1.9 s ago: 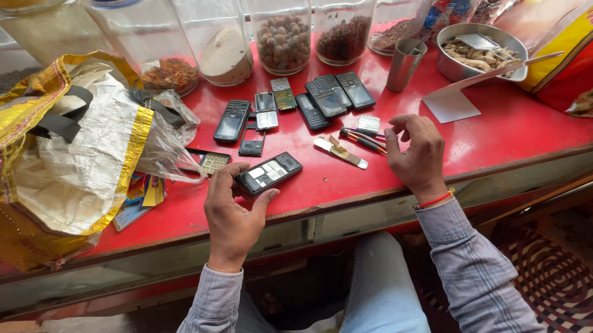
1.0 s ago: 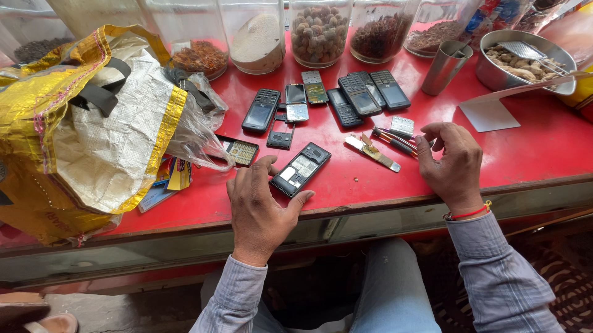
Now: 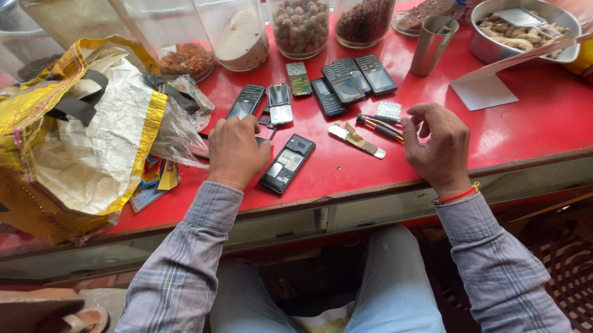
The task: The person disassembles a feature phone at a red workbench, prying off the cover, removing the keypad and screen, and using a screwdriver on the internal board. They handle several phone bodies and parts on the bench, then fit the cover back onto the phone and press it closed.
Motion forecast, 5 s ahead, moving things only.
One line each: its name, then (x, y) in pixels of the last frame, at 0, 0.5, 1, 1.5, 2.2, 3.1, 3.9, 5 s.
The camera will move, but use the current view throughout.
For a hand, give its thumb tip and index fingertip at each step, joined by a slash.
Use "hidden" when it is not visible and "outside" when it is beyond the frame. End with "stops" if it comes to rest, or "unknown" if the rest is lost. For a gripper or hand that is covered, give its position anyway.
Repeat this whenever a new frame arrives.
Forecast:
black phone inner frame: (265, 128) (264, 126) (236, 122) (209, 118) (233, 141) (230, 138) (282, 77) (279, 86)
phone circuit board with screen: (280, 105) (280, 105) (280, 105) (280, 105) (280, 105) (279, 96) (309, 49) (291, 69)
left hand: (271, 142)/(256, 132) (271, 143)/(236, 116) (237, 128)/(219, 98) (211, 136)/(175, 105) (224, 152)/(193, 123) (233, 146)/(203, 121) (267, 33)/(270, 35) (285, 100)/(293, 53)
right hand: (403, 118)/(412, 114) (403, 118)/(411, 115) (406, 117)/(413, 113) (407, 115)/(414, 116) (408, 112)/(412, 110) (257, 83)/(282, 65) (313, 68)/(298, 35) (296, 108)/(296, 60)

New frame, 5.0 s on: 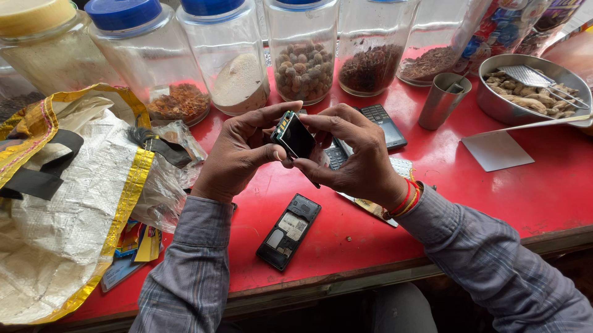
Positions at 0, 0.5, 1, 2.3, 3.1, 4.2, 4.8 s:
black phone inner frame: (281, 143) (280, 143) (283, 142) (282, 143) (261, 147) (272, 143) (284, 140)
phone circuit board with screen: (300, 142) (302, 141) (306, 144) (315, 143) (324, 130) (319, 132) (302, 137)
left hand: (287, 156)/(296, 105) (292, 152)/(297, 102) (294, 163)/(299, 105) (293, 160)/(299, 111) (282, 121)/(290, 113) (259, 116)/(290, 97) (255, 112)/(300, 82)
right hand: (298, 165)/(301, 117) (297, 164)/(302, 118) (302, 162)/(308, 120) (308, 153)/(315, 116) (311, 139)/(325, 103) (307, 147)/(319, 109) (292, 157)/(311, 118)

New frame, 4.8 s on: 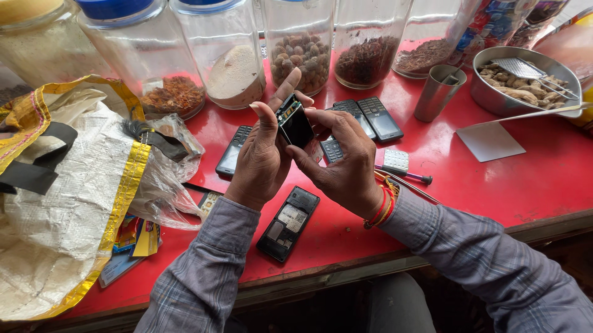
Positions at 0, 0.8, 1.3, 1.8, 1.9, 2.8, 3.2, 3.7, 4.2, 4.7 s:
black phone inner frame: (282, 132) (290, 143) (276, 141) hidden hidden hidden hidden hidden hidden hidden
phone circuit board with screen: (299, 130) (298, 131) (283, 134) (291, 124) (294, 120) (297, 133) (292, 138) stops
black phone front cover with keypad grid: (204, 199) (204, 199) (204, 199) (204, 199) (204, 199) (204, 199) (226, 210) (239, 222) (237, 225) (234, 175)
left hand: (253, 104)/(297, 74) (267, 108)/(306, 77) (278, 107)/(288, 81) (304, 140)/(293, 107) (298, 143)/(294, 116) (262, 129)/(254, 123) (233, 216)/(213, 198) (250, 209)/(196, 192) (240, 222)/(195, 186) (234, 167)/(223, 157)
right hand: (290, 149)/(309, 110) (287, 150)/(312, 116) (300, 149)/(303, 138) (301, 147)/(304, 150) (303, 144)/(303, 145) (307, 147)/(303, 138) (301, 152)/(295, 145) (302, 152)/(293, 140) (301, 151)/(292, 137) (299, 154)/(292, 142)

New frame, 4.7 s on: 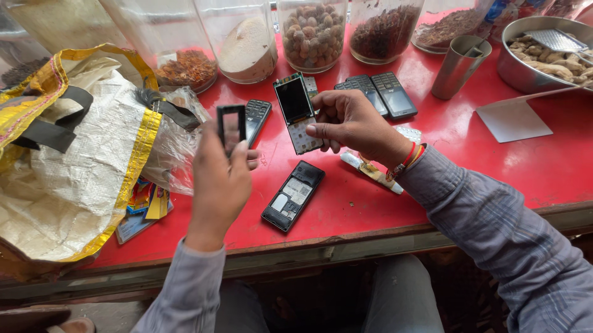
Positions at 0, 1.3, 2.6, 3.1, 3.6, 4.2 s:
black phone front cover with keypad grid: (233, 134) (282, 110) (291, 120) (297, 104) stops
left hand: (243, 140)/(233, 130) (299, 117)/(269, 69) (282, 108)/(309, 122) (273, 105)/(283, 104) (275, 109)/(270, 78) (274, 107)/(277, 85)
right hand: (309, 130)/(302, 118) (304, 137)/(289, 104) (308, 118)/(314, 82) (326, 90)/(326, 82) (326, 98)/(329, 94) (330, 92)/(329, 94)

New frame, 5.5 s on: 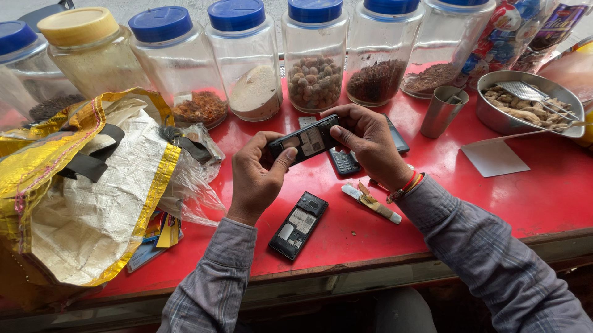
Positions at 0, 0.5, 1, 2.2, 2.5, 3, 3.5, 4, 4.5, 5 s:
black phone inner frame: (304, 142) (308, 144) (264, 126) (292, 183) (292, 183) (292, 183) (292, 183) (292, 183) (292, 183) (297, 177)
black phone front cover with keypad grid: (304, 145) (307, 148) (262, 129) hidden hidden hidden hidden hidden hidden hidden
black keypad phone: (254, 157) (254, 157) hidden (260, 156) (296, 150) (306, 146) (309, 145) (301, 145) (264, 153) (268, 151)
left hand: (294, 147)/(288, 144) (302, 156)/(297, 141) (261, 140)/(254, 126) (268, 164)/(241, 158) (292, 164)/(281, 147) (289, 152)/(288, 142) (291, 155)/(294, 140) (290, 152)/(287, 136) (264, 162)/(257, 156) (299, 182)/(277, 169)
right hand: (333, 130)/(325, 118) (344, 117)/(335, 97) (418, 71)/(427, 61) (380, 82)/(391, 73) (328, 150)/(321, 121) (320, 162)/(319, 142) (320, 155)/(319, 138) (322, 146)/(325, 126) (333, 148)/(334, 137) (340, 151)/(342, 144)

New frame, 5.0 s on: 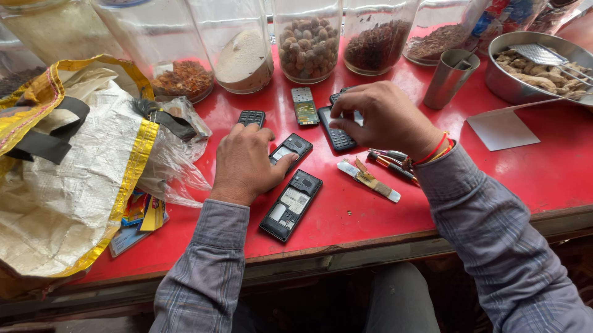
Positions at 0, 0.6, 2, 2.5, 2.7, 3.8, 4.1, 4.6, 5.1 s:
black feature phone with open back: (291, 205) (291, 205) (291, 205) (296, 199) (292, 198) (291, 183) (287, 180) (289, 171) (284, 174)
black phone inner frame: (288, 154) (270, 149) (263, 133) stops
white keypad membrane: (397, 148) (397, 148) (396, 146) (396, 146) (397, 140) (359, 183) stops
left hand: (292, 159)/(269, 145) (283, 148)/(259, 144) (285, 154)/(268, 142) (300, 213)/(272, 192) (297, 215)/(275, 196) (285, 189)/(274, 146) (283, 177)/(268, 142) (300, 180)/(266, 138) (301, 187)/(262, 137)
right hand: (335, 126)/(338, 117) (380, 59)/(386, 63) (405, 155)/(412, 137) (403, 153)/(405, 139) (389, 146)/(404, 130) (364, 147)/(350, 146) (336, 201)/(321, 185) (326, 189)/(316, 175) (323, 193)/(311, 177)

